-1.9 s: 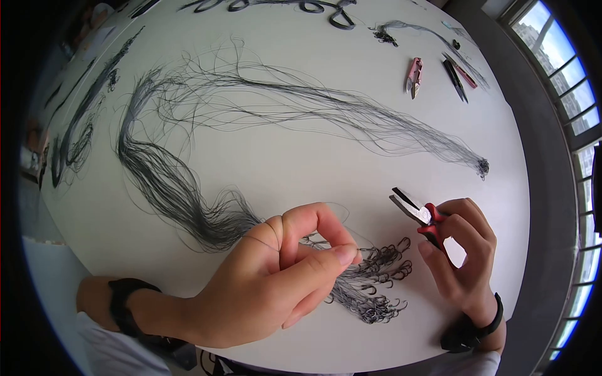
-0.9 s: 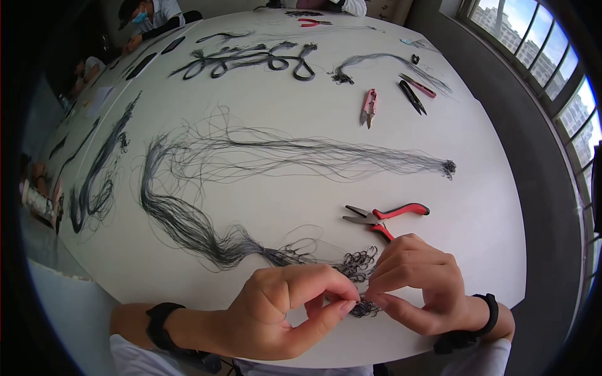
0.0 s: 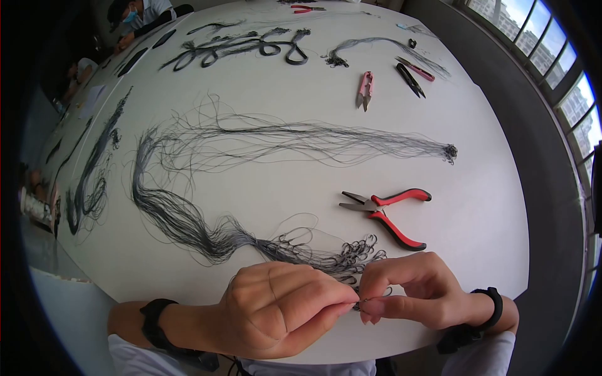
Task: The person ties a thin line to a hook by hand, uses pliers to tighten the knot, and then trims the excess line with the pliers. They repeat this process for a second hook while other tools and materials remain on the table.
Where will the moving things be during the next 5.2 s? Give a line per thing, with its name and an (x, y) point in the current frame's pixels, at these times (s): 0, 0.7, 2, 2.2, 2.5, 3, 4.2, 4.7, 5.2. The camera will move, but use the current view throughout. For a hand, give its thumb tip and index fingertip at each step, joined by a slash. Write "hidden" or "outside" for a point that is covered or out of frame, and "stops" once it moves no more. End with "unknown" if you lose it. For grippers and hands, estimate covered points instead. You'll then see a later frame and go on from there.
fishing hook with thin line: (359, 303) (359, 297) (451, 162) (446, 155) (447, 153) (447, 154) hidden hidden hidden
fishing hook with thin line: hidden hidden hidden hidden hidden hidden (403, 344) (378, 199) (318, 291)
left hand: (336, 301)/(345, 294) (334, 298)/(345, 295) (198, 114)/(259, 107) (140, 91)/(187, 77) (101, 105)/(138, 97) (255, 159)/(279, 171) (348, 264)/(354, 246) (186, 287)/outside (79, 46)/outside
right hand: (376, 308)/(367, 315) (375, 308)/(366, 310) (457, 166)/(449, 174) (450, 153)/(445, 159) (451, 153)/(448, 159) (452, 151)/(452, 152) (406, 336)/(405, 335) (393, 173)/(396, 192) (335, 283)/(327, 285)

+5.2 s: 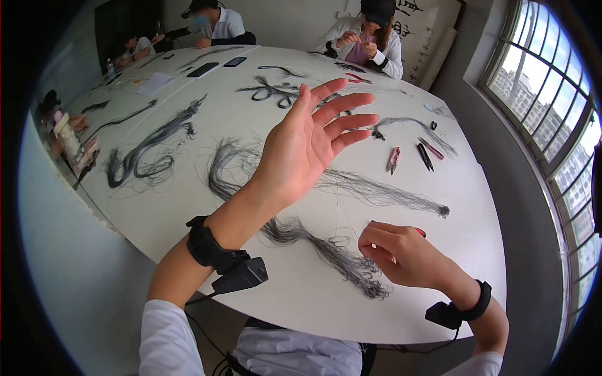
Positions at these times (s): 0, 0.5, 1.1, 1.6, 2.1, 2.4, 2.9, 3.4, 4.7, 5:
fishing hook with thin line: (365, 256) (427, 293) (449, 168) (476, 154) (417, 196) (348, 303) (433, 236) (434, 217) (365, 269) (372, 263)
left hand: (305, 82)/(351, 83) (336, 130)/(362, 142) (398, 231)/(380, 343) (413, 284)/(359, 372) (308, 80)/(400, 62) (304, 90)/(332, 77) (380, 232)/(369, 289) (400, 254)/(372, 365) (361, 220)/(386, 230) (345, 204)/(381, 214)
right hand: (374, 252)/(372, 250) (430, 284)/(426, 288) (461, 158)/(456, 162) (496, 133)/(490, 135) (425, 198)/(423, 202) (369, 308)/(362, 300) (442, 241)/(451, 241) (438, 220)/(440, 217) (376, 278)/(376, 273) (383, 276)/(382, 270)

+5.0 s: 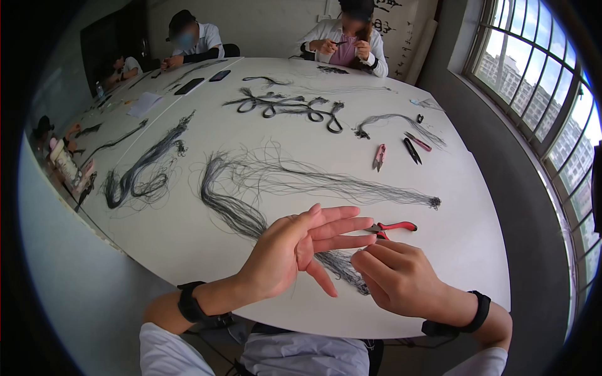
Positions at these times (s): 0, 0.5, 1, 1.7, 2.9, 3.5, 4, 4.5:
fishing hook with thin line: (355, 258) (345, 263) (361, 249) (422, 247) (399, 250) (445, 168) (472, 154) (375, 239)
left hand: (318, 204)/(358, 211) (333, 263)/(358, 240) (311, 200)/(351, 247) (307, 211)/(342, 213) (262, 184)/(330, 210) (368, 287)/(370, 324) (369, 279)/(373, 316) (255, 75)/(279, 48)
right hand: (368, 271)/(365, 265) (364, 279)/(357, 266) (373, 257)/(371, 253) (426, 247)/(429, 241) (408, 263)/(407, 260) (448, 171)/(449, 164) (476, 152)/(480, 150) (380, 251)/(383, 248)

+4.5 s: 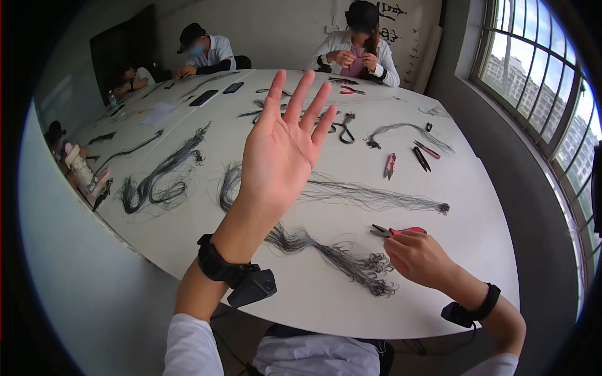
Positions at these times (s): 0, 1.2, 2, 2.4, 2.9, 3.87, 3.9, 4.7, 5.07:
red and black pliers: (393, 232) (393, 232) (393, 232) (393, 232) (393, 232) (392, 235) (392, 235) (388, 241) (389, 246)
fishing hook with thin line: (386, 243) (464, 184) (358, 280) (359, 264) (365, 273) (362, 221) (363, 221) (364, 232) (365, 234)
left hand: (276, 93)/(295, 68) (365, 238)/(372, 306) (324, 166)/(372, 168) (368, 247)/(364, 292) (359, 279)/(356, 312) (359, 228)/(359, 250) (359, 227)/(360, 248) (360, 237)/(363, 257) (359, 237)/(362, 259)
right hand: (390, 254)/(393, 250) (473, 186)/(477, 194) (373, 289)/(370, 283) (374, 276)/(374, 268) (382, 277)/(381, 271) (398, 247)/(404, 237) (399, 245)/(403, 236) (383, 250)/(395, 238) (384, 250)/(398, 242)

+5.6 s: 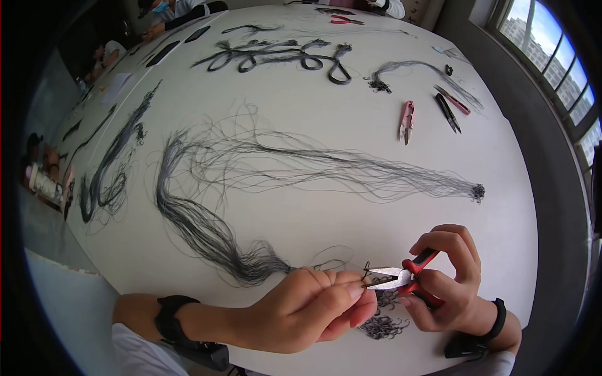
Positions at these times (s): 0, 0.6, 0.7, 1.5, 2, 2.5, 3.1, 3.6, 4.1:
red and black pliers: (409, 277) (410, 292) (410, 296) (402, 280) (402, 276) (444, 203) (400, 240) (393, 246) (393, 244)
fishing hook with thin line: (366, 270) (363, 289) (362, 295) (362, 276) (361, 273) (374, 309) (376, 310) (373, 321) (372, 335)
left hand: (354, 293)/(359, 323) (358, 309)/(350, 343) (357, 309)/(344, 345) (355, 288)/(343, 326) (352, 284)/(343, 317) (350, 325)/(335, 353) (354, 324)/(339, 351) (368, 324)/(341, 357) (371, 330)/(331, 364)
right hand: (399, 296)/(424, 284) (388, 307)/(430, 293) (388, 313)/(430, 296) (394, 292)/(407, 267) (394, 288)/(404, 267) (442, 212)/(447, 207) (407, 257)/(409, 229) (404, 263)/(411, 232) (402, 323)/(402, 312)

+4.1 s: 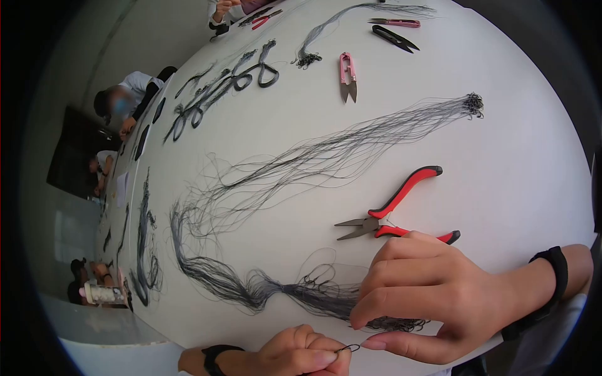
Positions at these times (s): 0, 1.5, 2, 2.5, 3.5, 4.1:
fishing hook with thin line: (350, 348) (365, 331) (361, 335) (363, 331) (365, 335) (361, 326)
left hand: (338, 345)/outside (350, 341)/(359, 339) (335, 333)/(339, 345) (344, 340)/(353, 337) (342, 340)/(348, 341) (341, 331)/(360, 331)
right hand: (369, 337)/(362, 325) (382, 327)/(375, 326) (375, 333)/(366, 336) (380, 322)/(364, 325) (378, 335)/(371, 338) (383, 317)/(365, 322)

